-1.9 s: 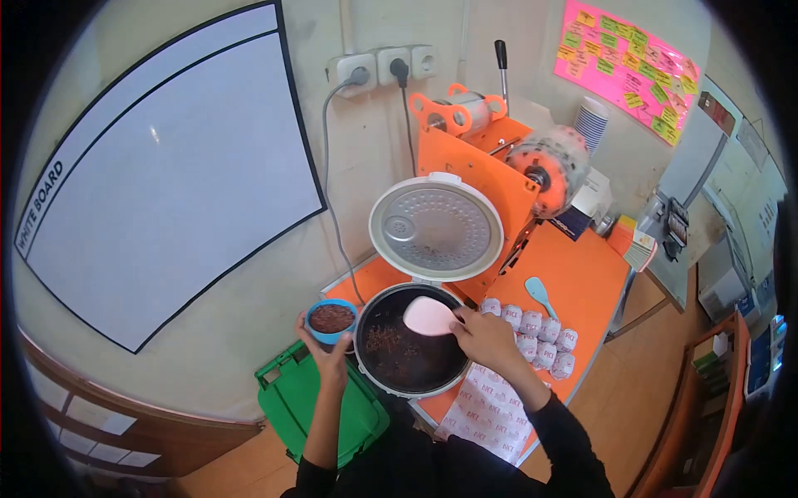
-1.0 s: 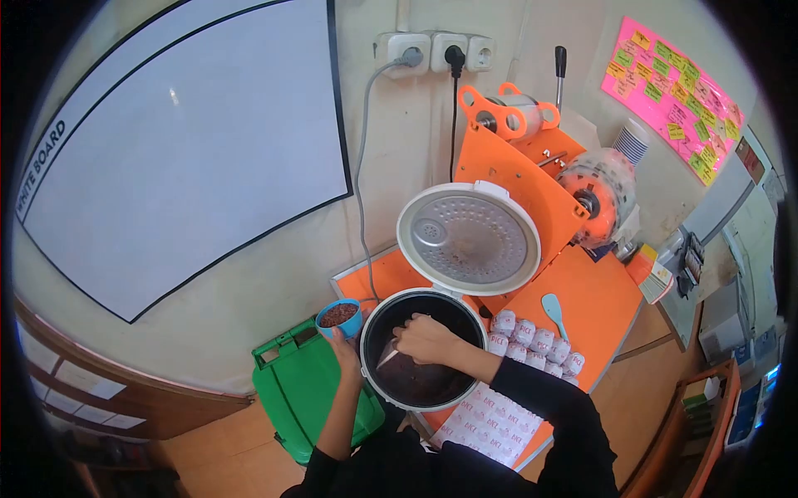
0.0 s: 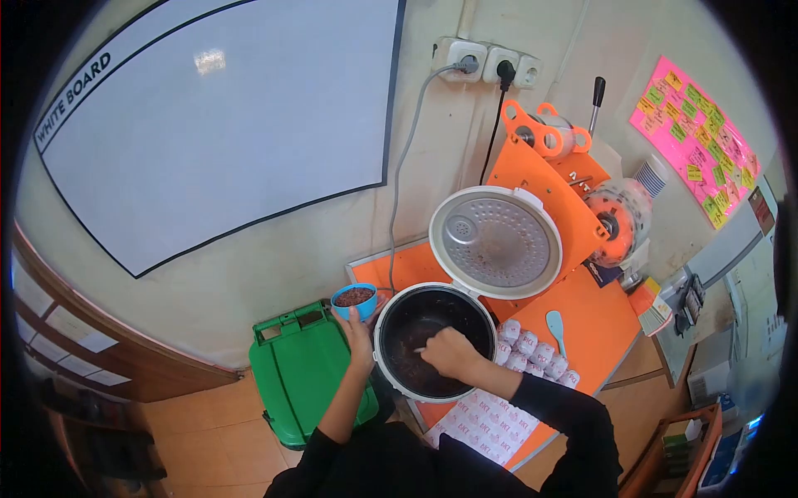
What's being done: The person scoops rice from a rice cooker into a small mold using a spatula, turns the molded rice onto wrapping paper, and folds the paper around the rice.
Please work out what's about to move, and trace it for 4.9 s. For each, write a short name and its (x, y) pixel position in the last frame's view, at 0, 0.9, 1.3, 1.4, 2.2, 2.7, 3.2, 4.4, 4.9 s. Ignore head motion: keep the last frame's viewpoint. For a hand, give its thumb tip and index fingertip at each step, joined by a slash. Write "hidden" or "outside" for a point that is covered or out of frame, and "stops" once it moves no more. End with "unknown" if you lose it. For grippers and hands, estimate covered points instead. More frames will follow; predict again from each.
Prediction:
small blue rice mold: (355, 303) (355, 303) (354, 306) (353, 306) (352, 308) (348, 311) (351, 330) (420, 341) (451, 345)
pink rice spatula: (421, 351) hidden hidden hidden hidden hidden (441, 369) (478, 338) (471, 359)
molded red rice portion: (354, 296) (354, 298) (354, 299) (352, 300) (351, 303) (348, 308) (351, 328) (425, 338) (433, 338)
left hand: (349, 307)/(336, 299) (351, 309)/(335, 298) (352, 311)/(334, 302) (352, 311)/(335, 302) (351, 313)/(331, 304) (348, 319)/(329, 312) (350, 339)/(332, 329) (414, 339)/(405, 314) (459, 330)/(458, 324)
right hand: (435, 357)/(434, 356) (468, 335)/(469, 333) (459, 328)/(463, 324) (456, 331)/(460, 325) (461, 340)/(466, 333) (461, 351)/(466, 340) (458, 367)/(463, 358) (494, 353)/(500, 352) (476, 384)/(483, 389)

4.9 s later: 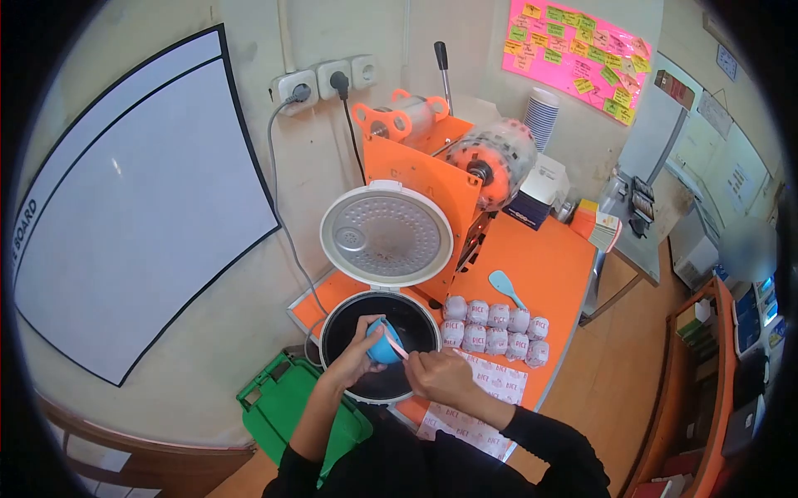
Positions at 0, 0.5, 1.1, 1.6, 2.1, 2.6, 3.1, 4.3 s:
small blue rice mold: (380, 342) (363, 341) (356, 337) (349, 328) (317, 329) (289, 344) stops
pink rice spatula: (398, 347) (407, 311) (369, 335) (367, 314) (365, 314) hidden hidden (373, 340)
molded red rice portion: (357, 342) (364, 338) (355, 331) (347, 324) (317, 322) (287, 341) stops
left hand: (378, 326)/(381, 321) (364, 361)/(342, 320) (382, 347)/(344, 317) (324, 326)/(351, 314) (287, 326)/(308, 319) (282, 354)/(272, 348) stops
right hand: (413, 368)/(422, 370) (428, 329)/(435, 325) (387, 356)/(377, 351) (393, 329)/(378, 320) (390, 324)/(387, 312) (377, 348)/(378, 344) (355, 358)/(355, 354) (391, 346)/(390, 343)

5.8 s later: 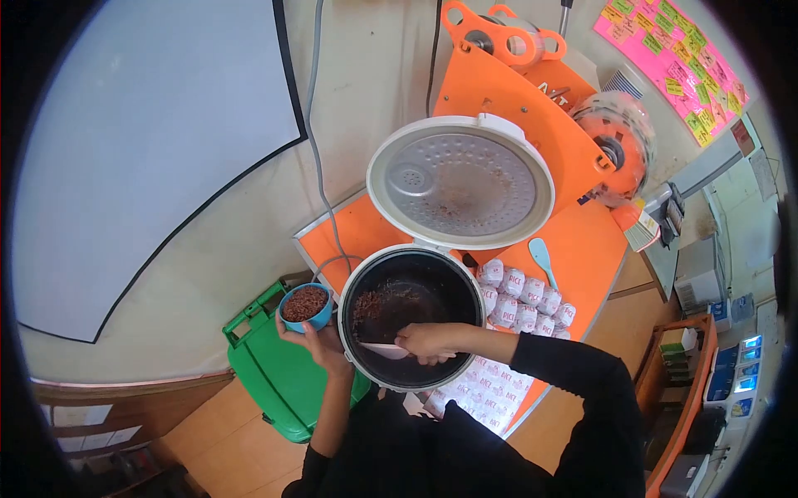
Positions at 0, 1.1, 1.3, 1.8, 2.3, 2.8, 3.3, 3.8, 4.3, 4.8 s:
small blue rice mold: (305, 308) (312, 311) (313, 311) (311, 311) (313, 313) (313, 312) (300, 307) (412, 330) (426, 335) (423, 340)
pink rice spatula: (390, 350) (389, 349) (383, 332) (406, 322) (399, 302) (388, 308) (394, 310) (453, 314) (446, 335) (472, 310)
molded red rice portion: (304, 304) (310, 306) (312, 306) (310, 306) (312, 306) (311, 305) (298, 302) (422, 324) (423, 330) (425, 337)
left hand: (301, 324)/(282, 309) (305, 326)/(287, 310) (306, 329)/(289, 310) (304, 327)/(287, 309) (303, 326)/(291, 308) (302, 327)/(289, 311) (284, 330)/(273, 300) (402, 336)/(393, 295) (431, 321)/(433, 292) (398, 352)/(405, 291)
right hand: (398, 343)/(408, 356) (401, 361)/(404, 346) (396, 352)/(397, 337) (418, 330)/(428, 315) (411, 314)/(422, 304) (399, 315)/(405, 309) (412, 316)/(417, 313) (474, 342)/(482, 329) (464, 370)/(467, 358) (496, 339)/(493, 310)

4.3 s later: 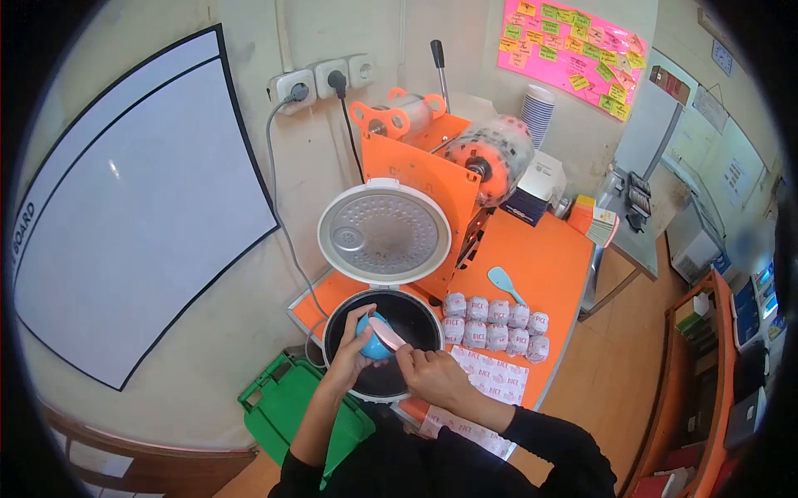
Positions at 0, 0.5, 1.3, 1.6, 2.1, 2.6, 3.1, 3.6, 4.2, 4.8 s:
small blue rice mold: (374, 339) (368, 339) (355, 341) (354, 343) (360, 343) (349, 343) (361, 339) (347, 357) (285, 341) (299, 338)
pink rice spatula: (389, 336) (384, 300) (378, 341) (371, 340) (375, 344) (379, 325) (377, 345) (367, 343) (385, 362) (363, 354)
molded red rice portion: (369, 334) (369, 337) hidden hidden hidden hidden hidden hidden (282, 335) (296, 333)
left hand: (371, 324)/(375, 308) (345, 342)/(353, 310) (380, 367)/(337, 318) (385, 366)/(339, 324) (355, 360)/(350, 321) (324, 330)/(348, 325) (331, 342)/(353, 329) (322, 353)/(341, 330) (280, 353)/(275, 332) (292, 349)/(285, 335)
right hand: (413, 364)/(410, 352) (409, 319)/(401, 299) (390, 360)/(384, 349) (385, 362)/(380, 349) (389, 366)/(382, 347) (392, 362)/(384, 332) (394, 366)/(383, 342) (385, 366)/(375, 346) (400, 363)/(389, 343) (372, 368)/(381, 350)

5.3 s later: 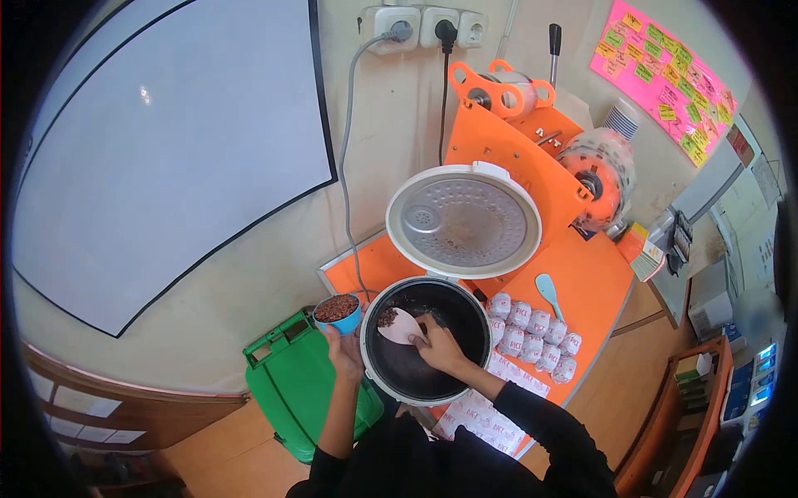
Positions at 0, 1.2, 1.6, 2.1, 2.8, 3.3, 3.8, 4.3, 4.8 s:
small blue rice mold: (339, 314) (337, 322) (330, 324) (387, 342) (422, 353) (404, 373) (524, 416) (503, 410) (502, 410)
pink rice spatula: (403, 327) (412, 324) (405, 315) (427, 324) (487, 323) (432, 345) (459, 348) stops
molded red rice portion: (337, 308) (334, 317) (327, 317) (389, 338) (423, 349) (405, 372) (525, 415) hidden hidden
left hand: (325, 327)/(328, 307) (319, 335)/(336, 313) (312, 335)/(328, 311) (374, 360)/(364, 310) (392, 364)/(417, 327) (415, 411)/(393, 343) (510, 448)/(519, 394) (467, 417)/(478, 403) (536, 410)/(549, 396)
right hand: (411, 337)/(417, 322) (420, 336)/(434, 320) (415, 327)/(423, 313) (446, 355)/(442, 326) (501, 363)/(511, 334) (435, 355)/(437, 338) (547, 406)/(514, 402) (489, 411)/(514, 398) (511, 387)/(524, 378)

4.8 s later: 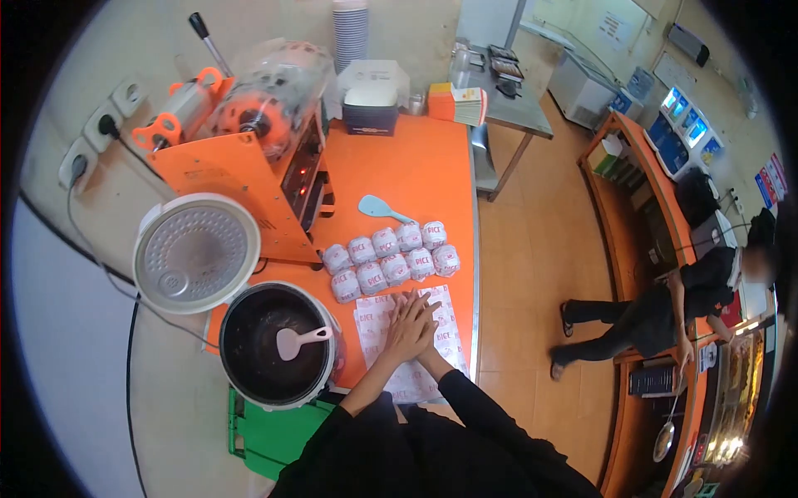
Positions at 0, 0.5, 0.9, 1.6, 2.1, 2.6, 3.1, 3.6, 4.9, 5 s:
small blue rice mold: (407, 344) (406, 344) (406, 345) (409, 344) (461, 305) (464, 284) stops
printed wrapping paper sheet: (410, 345) (410, 345) (410, 345) (410, 345) (410, 345) (410, 345) (411, 342) (416, 360) stops
left hand: (432, 325)/(433, 304) (427, 322)/(431, 305) (391, 335)/(379, 314) (348, 353)/(333, 329) (403, 395)/(401, 380) (402, 385)/(396, 380) (402, 376)/(397, 370) (378, 352)/(380, 349) (367, 350)/(369, 349) (373, 335)/(374, 330)
right hand: (399, 319)/(405, 302) (399, 317)/(406, 298) (399, 314)/(405, 303) (404, 361)/(409, 327) (447, 317)/(468, 286) (450, 306)/(463, 287) (420, 379)/(423, 372) (447, 344)/(446, 340) (417, 366)/(409, 342) (417, 366)/(409, 342)

